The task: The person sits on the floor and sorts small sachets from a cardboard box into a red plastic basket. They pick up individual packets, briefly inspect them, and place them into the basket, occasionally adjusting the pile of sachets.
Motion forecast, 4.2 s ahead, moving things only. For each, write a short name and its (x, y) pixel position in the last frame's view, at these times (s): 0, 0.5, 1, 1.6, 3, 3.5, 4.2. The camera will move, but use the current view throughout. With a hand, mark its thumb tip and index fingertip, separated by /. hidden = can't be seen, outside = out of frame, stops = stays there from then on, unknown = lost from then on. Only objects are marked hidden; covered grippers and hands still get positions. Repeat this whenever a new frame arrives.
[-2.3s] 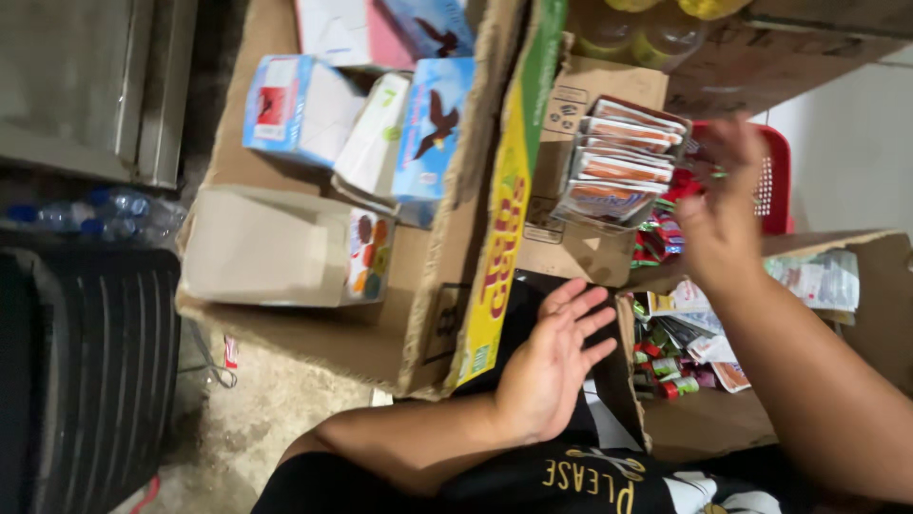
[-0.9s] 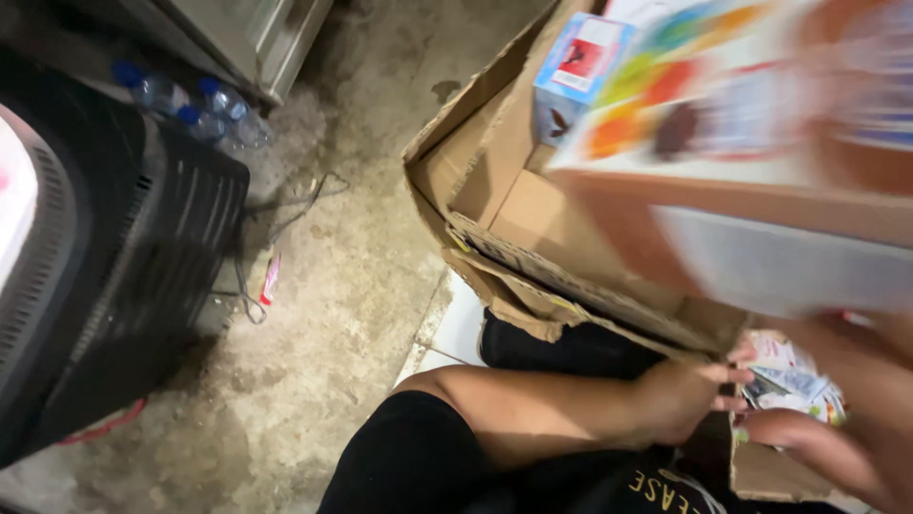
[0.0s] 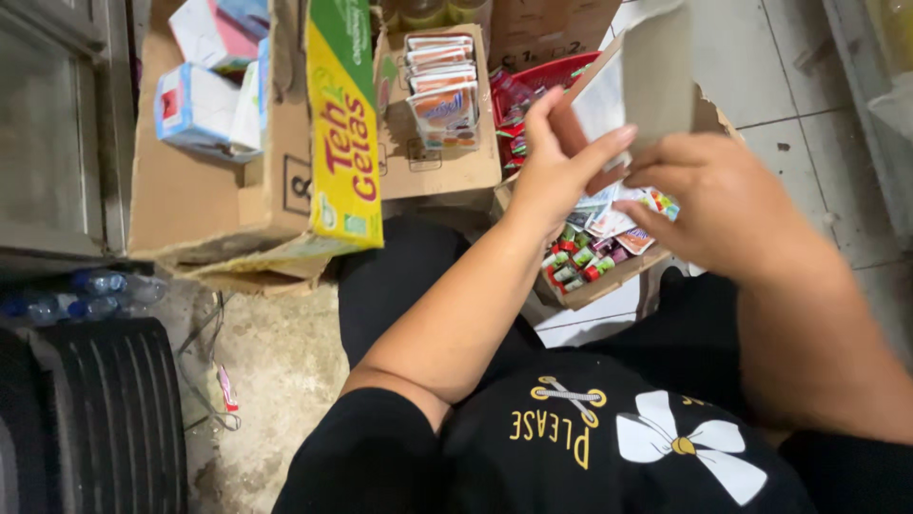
Nutrijell display carton: (625, 97) (532, 90) (548, 92) (526, 103) (518, 99) (537, 114) (570, 134)
orange Nutrijell sachet: hidden hidden hidden (565, 201) (587, 179) (629, 164) (634, 183)
left hand: (619, 140)/(563, 96) (500, 105)/(510, 77) (501, 89)/(514, 65) (477, 89)/(514, 79) (478, 101)/(507, 76) (511, 130)/(508, 93) (556, 118)/(546, 99)
right hand: (625, 209)/(628, 186) (651, 200)/(654, 164) (597, 199)/(611, 172) (592, 215)/(570, 188) (602, 178)/(612, 154) (648, 166)/(663, 126) (650, 167)/(651, 148)

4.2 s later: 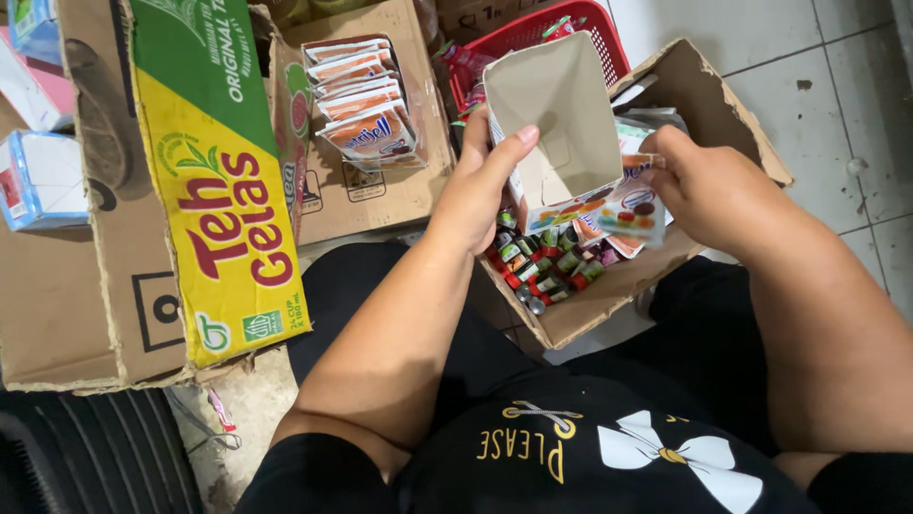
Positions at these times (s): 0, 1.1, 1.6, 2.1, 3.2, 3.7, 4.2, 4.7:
Nutrijell display carton: (553, 131) (599, 224) (591, 196) (572, 161) (527, 114) (549, 134) stops
orange Nutrijell sachet: (631, 197) (671, 121) (637, 121) (613, 125) (561, 69) hidden hidden hidden
orange Nutrijell sachet: hidden hidden hidden (612, 215) (564, 225) (640, 84) (611, 95) (588, 98)
left hand: (525, 136)/(516, 101) (588, 224)/(582, 167) (510, 130)/(536, 114) (509, 136)/(554, 133) (447, 121)/(491, 99) (485, 125)/(520, 113) stops
right hand: (650, 178)/(651, 152) (721, 115)/(758, 105) (674, 130)/(702, 118) (671, 124)/(685, 110) (586, 223)/(581, 211) (695, 104)/(715, 84) (669, 110)/(684, 91) (647, 122)/(652, 108)

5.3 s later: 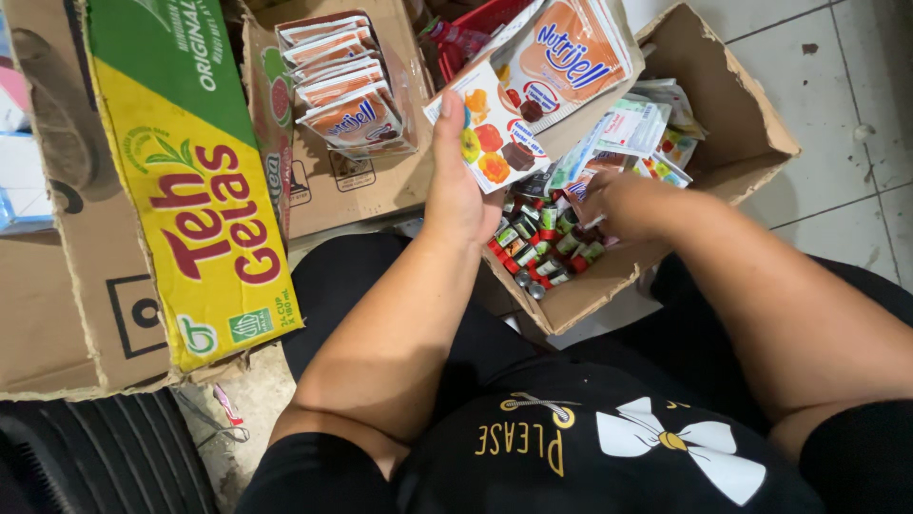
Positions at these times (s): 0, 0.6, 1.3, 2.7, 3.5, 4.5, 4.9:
orange Nutrijell sachet: (564, 60) (560, 58) (556, 54) (579, 74) stops
right hand: (605, 233)/(576, 225) (594, 232)/(590, 221) (614, 193)/(613, 190) (672, 150)/(663, 121) (618, 194)/(594, 163) (578, 242)/(565, 223) (547, 244)/(535, 227)

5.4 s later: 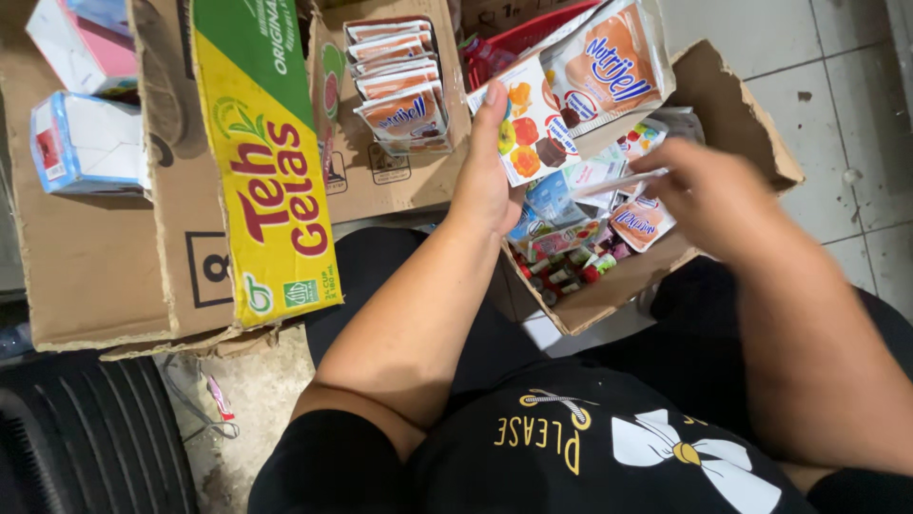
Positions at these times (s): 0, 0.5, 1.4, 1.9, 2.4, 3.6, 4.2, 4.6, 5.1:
Nutrijell display carton: (559, 106) (560, 118) (593, 158) (571, 127) (572, 127) (600, 155) (580, 134) (575, 127) (552, 115)
orange Nutrijell sachet: (621, 183) (756, 91) (670, 141) (622, 97) (618, 102) hidden hidden hidden hidden
orange Nutrijell sachet: (643, 218) (643, 218) (643, 218) (643, 218) (647, 192) (731, 114) (697, 80) (676, 77) (613, 80)
left hand: (490, 93)/(533, 85) (505, 107)/(542, 102) (553, 123)/(559, 118) (516, 107)/(551, 104) (523, 104)/(534, 92) (567, 125)/(565, 110) (538, 111)/(538, 87) (519, 106)/(556, 103) (488, 102)/(528, 90)
right hand: (655, 193)/(646, 172) (731, 159)/(738, 159) (720, 120)/(754, 92) (682, 148)/(690, 124) (668, 190)/(667, 173) (716, 129)/(735, 94) (718, 116)/(763, 84) (674, 136)/(689, 97) (661, 170)/(655, 150)

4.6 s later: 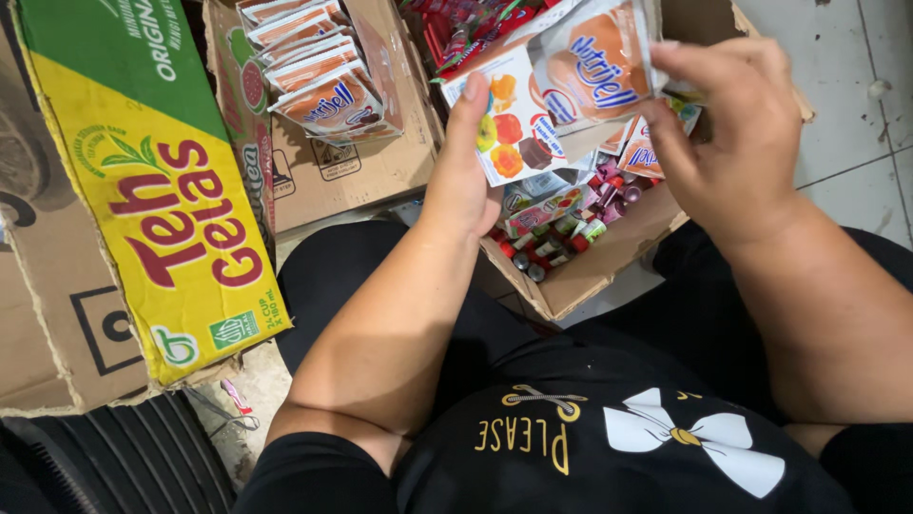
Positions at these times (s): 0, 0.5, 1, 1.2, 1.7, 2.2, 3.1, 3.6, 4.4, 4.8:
Nutrijell display carton: (539, 100) (511, 90) (506, 87) (513, 90) (534, 94) (538, 103) (522, 90) (512, 88) (537, 88) (514, 74)
orange Nutrijell sachet: (592, 69) (556, 53) (552, 52) (557, 56) (580, 70) hidden hidden hidden hidden hidden
orange Nutrijell sachet: hidden (621, 105) (621, 105) (637, 93) (725, 43) (650, 89) (574, 61) (560, 59) (582, 55) hidden
orange Nutrijell sachet: hidden hidden hidden hidden hidden hidden (645, 117) (636, 115) (701, 20) (625, 23)
left hand: (470, 85)/(517, 73) (432, 87)/(483, 62) (431, 85)/(479, 61) (454, 81)/(476, 59) (488, 83)/(474, 55) (495, 90)/(488, 55) (463, 84)/(491, 61) (449, 87)/(483, 65) (497, 90)/(469, 61) (478, 88)/(437, 55)
right hand: (647, 105)/(657, 59) (652, 131)/(643, 109) (615, 152)/(611, 141) (668, 94)/(675, 83) (838, 37)/(866, 22) (732, 62)/(754, 39) (646, 188)/(614, 149) (652, 165)/(636, 156) (791, 1)/outside (699, 41)/(714, 32)

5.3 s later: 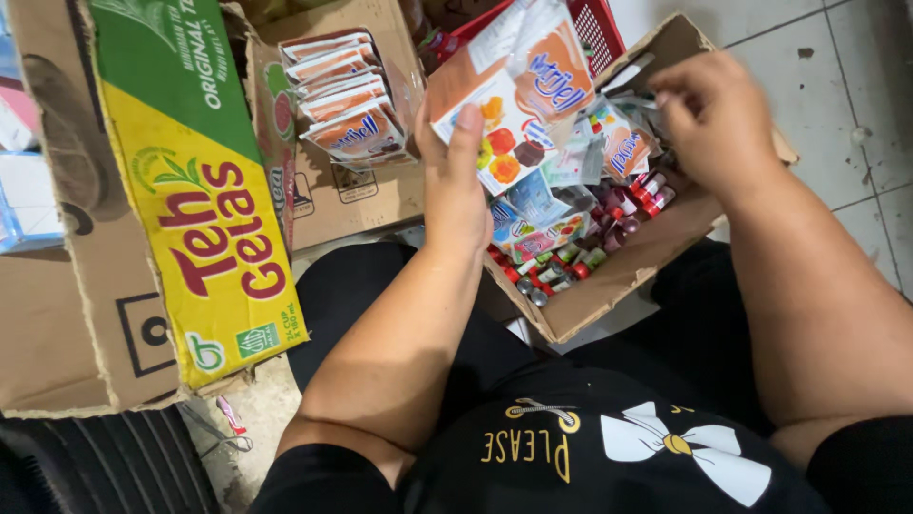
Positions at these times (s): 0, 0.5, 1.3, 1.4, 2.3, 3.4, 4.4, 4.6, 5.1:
Nutrijell display carton: (506, 106) (499, 103) (524, 115) (523, 115) (523, 114) (511, 110) (518, 127) (535, 134) (505, 113)
orange Nutrijell sachet: (551, 83) (538, 76) (571, 97) (570, 97) hidden hidden hidden hidden hidden
orange Nutrijell sachet: hidden hidden (680, 19) (689, 19) (570, 100) (552, 94) hidden hidden hidden
orange Nutrijell sachet: hidden hidden (621, 157) (621, 157) (621, 157) (621, 140) (649, 84) (607, 124) (556, 92)
left hand: (466, 115)/(442, 87) (458, 110)/(435, 84) (492, 128)/(466, 90) (489, 126)/(462, 91) (481, 129)/(457, 89) (459, 120)/(462, 89) (489, 124)/(459, 93) (510, 136)/(476, 98) (461, 125)/(456, 96)
right hand: (667, 99)/(660, 81) (645, 118)/(629, 91) (699, 79)/(685, 51) (669, 92)/(671, 64) (614, 122)/(626, 105) (618, 172)/(632, 148) (724, 51)/(734, 46) (644, 103)/(659, 86) (618, 187)/(619, 152)

